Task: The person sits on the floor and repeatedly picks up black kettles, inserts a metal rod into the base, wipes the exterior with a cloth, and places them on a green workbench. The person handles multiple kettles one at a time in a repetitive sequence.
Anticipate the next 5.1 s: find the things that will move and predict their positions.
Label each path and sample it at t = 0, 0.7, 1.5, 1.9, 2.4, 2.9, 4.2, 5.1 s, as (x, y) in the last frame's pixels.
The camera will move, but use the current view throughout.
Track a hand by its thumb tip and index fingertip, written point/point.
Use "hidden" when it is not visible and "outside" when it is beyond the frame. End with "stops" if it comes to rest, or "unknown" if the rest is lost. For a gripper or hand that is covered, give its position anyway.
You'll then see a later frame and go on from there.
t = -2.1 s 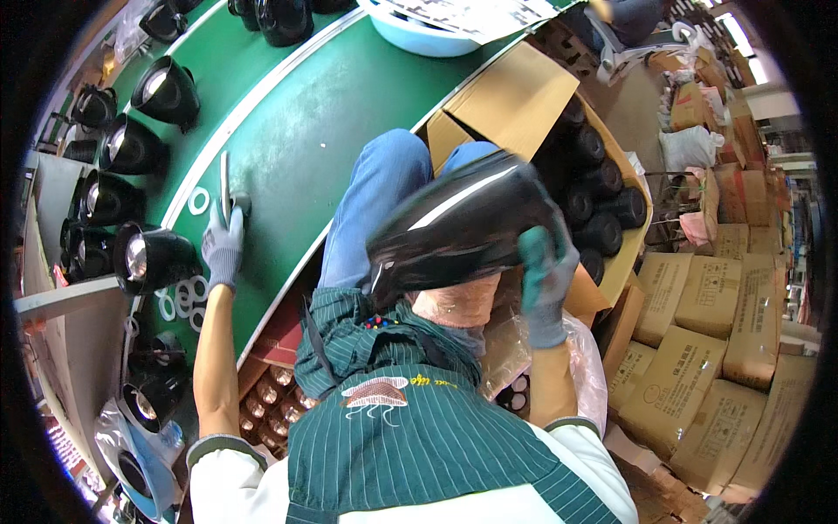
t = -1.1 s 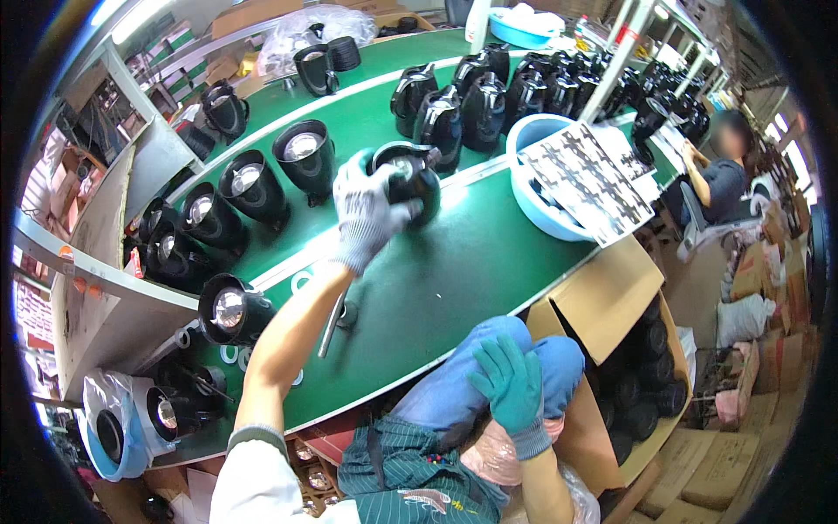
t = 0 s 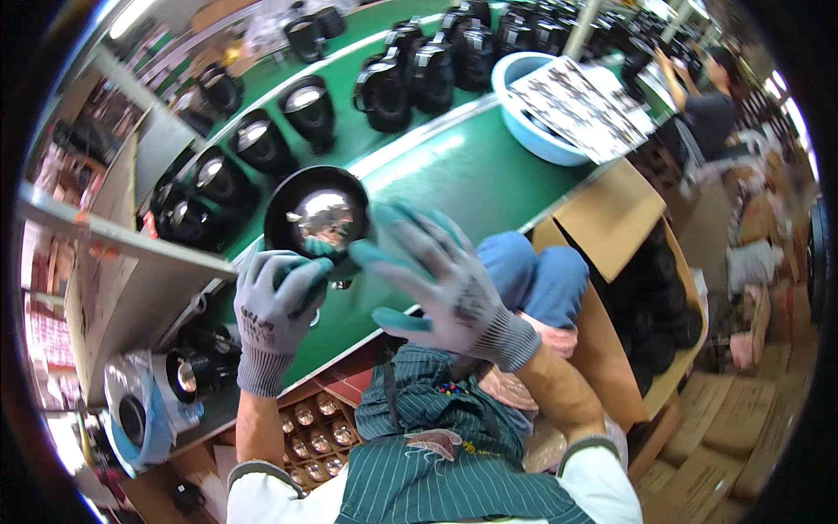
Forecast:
black kettle: (318, 220) (488, 294) (435, 312) (461, 325) (452, 332) (468, 350) (475, 307) (551, 341)
round black base cap: hidden hidden (636, 374) (574, 343) (560, 355) (534, 357) (569, 313) hidden
left hand: (319, 291)/(319, 265) (409, 270)/(413, 247) (431, 306)/(439, 302) (427, 285)/(439, 285) (422, 290)/(428, 280) (462, 315)/(477, 295) (423, 271)/(427, 248) (521, 369)/(570, 287)
right hand: (395, 303)/(383, 256) (583, 385)/(608, 353) (627, 376)/(663, 369) (553, 397)/(586, 302) (532, 411)/(574, 298) (523, 347)/(516, 312) (582, 300)/(556, 265) (567, 317)/(547, 292)

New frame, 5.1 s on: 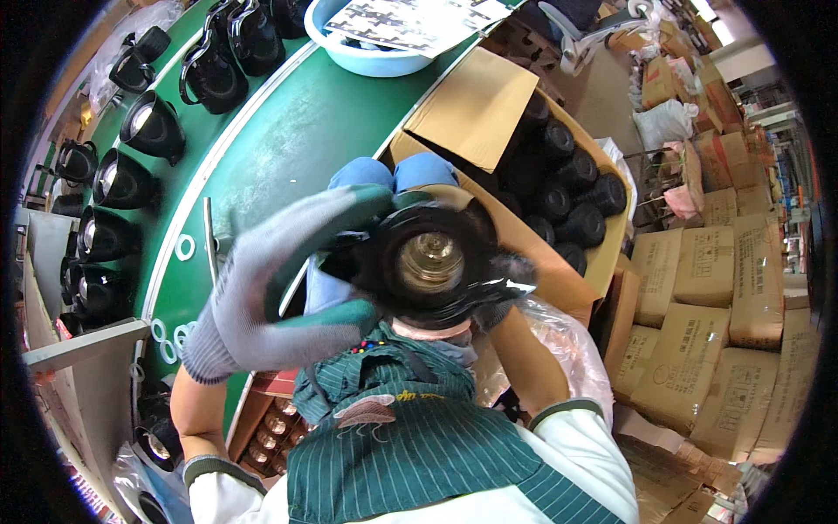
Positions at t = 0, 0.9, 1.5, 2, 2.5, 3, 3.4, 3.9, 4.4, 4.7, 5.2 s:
black kettle: (429, 259) (420, 248) (430, 299) (423, 282) (361, 250) (365, 252) (376, 264) (377, 264) (424, 264) (374, 276) (387, 298)
metal T-handle wrench: (213, 244) (213, 244) (213, 244) (213, 244) (213, 244) (213, 244) (213, 244) (213, 244) (213, 244) (211, 239) (396, 243)
round black base cap: hidden hidden hidden hidden (478, 252) (480, 269) (494, 283) (489, 284) (449, 240) (369, 268) (397, 277)
left hand: (351, 320)/(366, 200) (406, 340)/(358, 258) (406, 398)/(413, 364) (421, 401)/(358, 362) (259, 284)/(246, 245) (250, 269)/(240, 239) (236, 271)/(246, 242) (260, 273)/(278, 241) (303, 322)/(287, 290) (232, 245)/(200, 242) (369, 291)/(375, 216)
right hand: (447, 225)/(418, 208) (506, 210)/(469, 188) (470, 267)/(454, 221) (472, 285)/(465, 239) (436, 281)/(491, 233) (463, 273)/(488, 211) (503, 287)/(503, 217) (513, 306)/(520, 227) (449, 307)/(481, 186) (387, 325)/(379, 225) (473, 240)/(421, 198)

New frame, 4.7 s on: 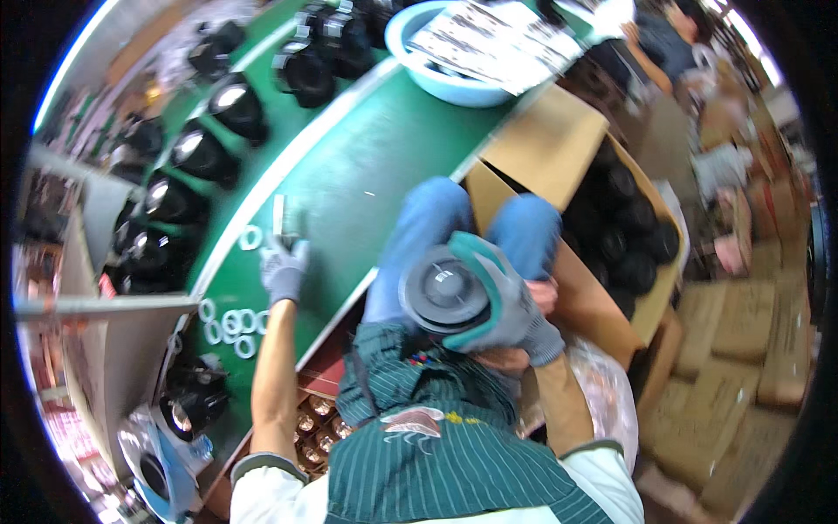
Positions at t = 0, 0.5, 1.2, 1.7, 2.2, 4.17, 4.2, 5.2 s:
black kettle: (443, 295) (453, 317) stops
metal T-handle wrench: (281, 231) (483, 265) (462, 268) (469, 278) (446, 277) (448, 255) (457, 248) (431, 230)
round black base cap: (445, 287) (470, 300) (468, 294) (461, 297) (442, 301) (462, 306) (466, 296) (453, 307)
left hand: (302, 241)/(269, 231) (445, 308)/(461, 239) (484, 310)/(445, 253) (433, 225)/(449, 207) (466, 246)/(456, 242) (477, 301)/(430, 255) (470, 301)/(425, 257) (429, 277)/(424, 223)
right hand: (451, 343)/(462, 248) (547, 275)/(501, 228) (441, 228)/(416, 215) (540, 280)/(517, 319) (493, 374)/(502, 349) (493, 219)/(463, 206) (468, 212)/(441, 204) (530, 304)/(527, 263)

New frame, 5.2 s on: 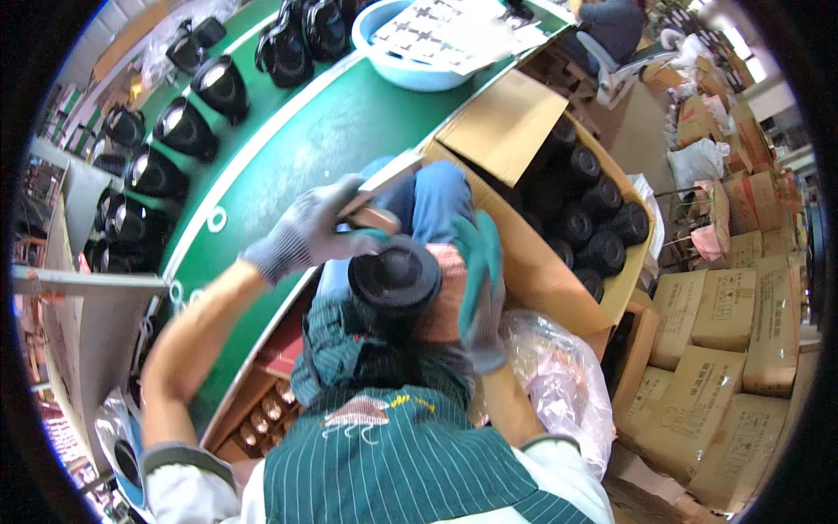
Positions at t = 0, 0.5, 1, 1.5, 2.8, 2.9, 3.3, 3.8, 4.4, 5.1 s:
black kettle: (393, 288) (394, 281) (409, 220) (288, 129) (301, 43) stops
black kettle: (220, 89) (220, 89) (220, 89) (220, 89) (250, 82) (263, 93) (354, 166) (423, 212) (341, 245) (384, 289)
metal T-handle wrench: (371, 196) (244, 243) (236, 248) stops
round black base cap: (394, 272) (397, 270) (475, 187) hidden hidden hidden hidden hidden hidden hidden
left hand: (369, 242)/(366, 192) (248, 256)/(221, 241) (300, 283)/(272, 236) (281, 151)/(253, 125) (238, 112)/(232, 74) (242, 126)/(238, 81) (263, 191)/(256, 148) (338, 208)/(331, 176) (318, 229)/(322, 222) (308, 265)/(316, 261)
right hand: (467, 265)/(466, 227) (382, 319)/(403, 252) (446, 207)/(458, 180) (364, 144)/(361, 149) (279, 109)/(268, 65) (293, 115)/(273, 82) (407, 219)/(423, 181) (489, 262)/(501, 235) (550, 203)/(564, 200) (564, 234)/(594, 217)

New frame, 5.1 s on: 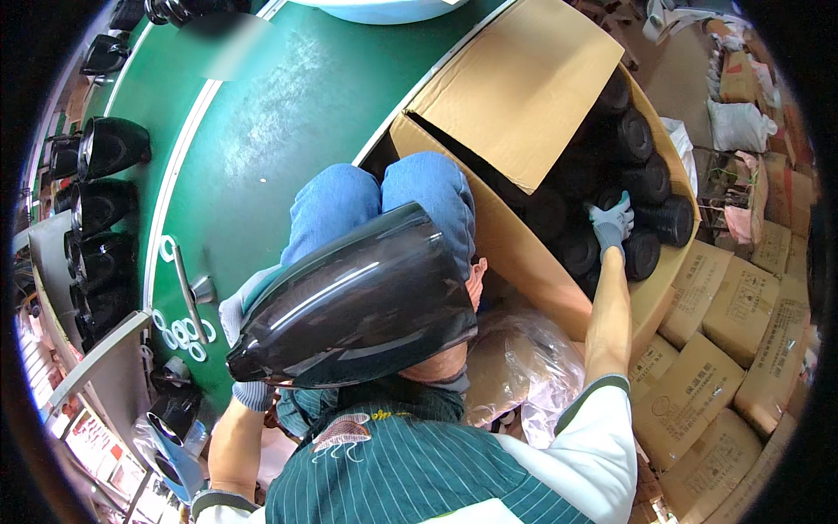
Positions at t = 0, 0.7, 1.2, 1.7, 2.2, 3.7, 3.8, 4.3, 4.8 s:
black kettle: (360, 301) (323, 372) (276, 438) (274, 466) (267, 465) (291, 462) (270, 438) (264, 396) (281, 396)
round black base cap: (605, 199) (410, 413) (378, 460) (353, 492) (369, 474) (395, 439) (375, 445) (363, 417) (455, 311)
left hand: (262, 313)/(275, 291) (263, 298)/(294, 287) (271, 310)/(323, 314) (276, 334)/(324, 323) (273, 351)/(308, 317) (228, 367)/(224, 365) (208, 338)/(198, 318) (189, 320)/(194, 277) (225, 368)/(200, 310)
right hand: (590, 205)/(630, 190) (398, 467)/(404, 390) (358, 445)/(358, 424) (353, 487)/(316, 500) (363, 469)/(344, 439) (380, 465)/(365, 323) (370, 475)/(362, 346) (374, 458)/(353, 344) (407, 321)/(406, 258)

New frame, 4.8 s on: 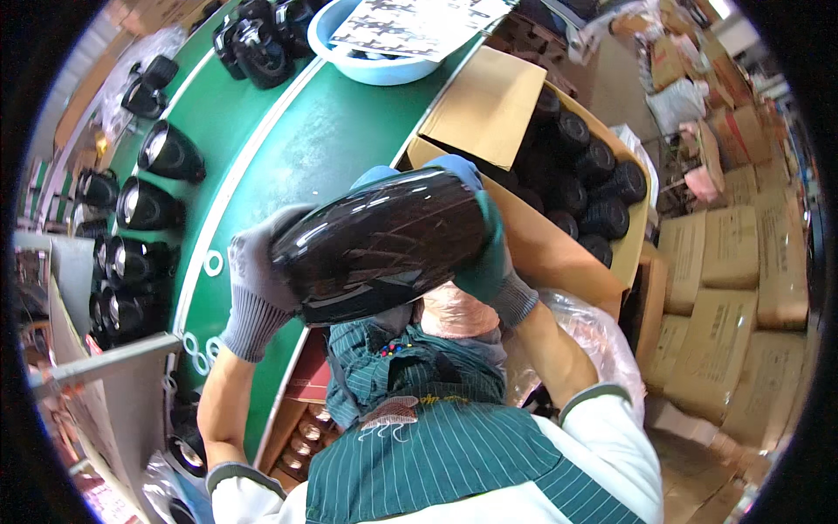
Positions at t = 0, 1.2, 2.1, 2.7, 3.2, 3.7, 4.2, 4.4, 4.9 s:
black kettle: (380, 245) (397, 285) (383, 279) (370, 311) (363, 279) (377, 289) (390, 303) (392, 314) (396, 331)
round black base cap: (482, 220) (476, 272) (466, 266) (461, 302) (425, 252) (421, 261) (453, 283) (462, 308) (483, 331)
left hand: (317, 260)/(307, 208) (319, 285)/(316, 258) (324, 275)/(319, 254) (322, 285)/(314, 267) (326, 288)/(336, 280) (364, 321)/(375, 316) (370, 317)/(380, 313) (365, 304)/(374, 298) (356, 295)/(361, 287)
right hand: (452, 233)/(442, 195) (497, 286)/(471, 212) (471, 258)/(452, 201) (513, 150)/(431, 135) (665, 147)/(577, 84) (523, 221)/(433, 147) (646, 166)/(536, 85) (490, 188)/(405, 171) (446, 223)/(415, 164)

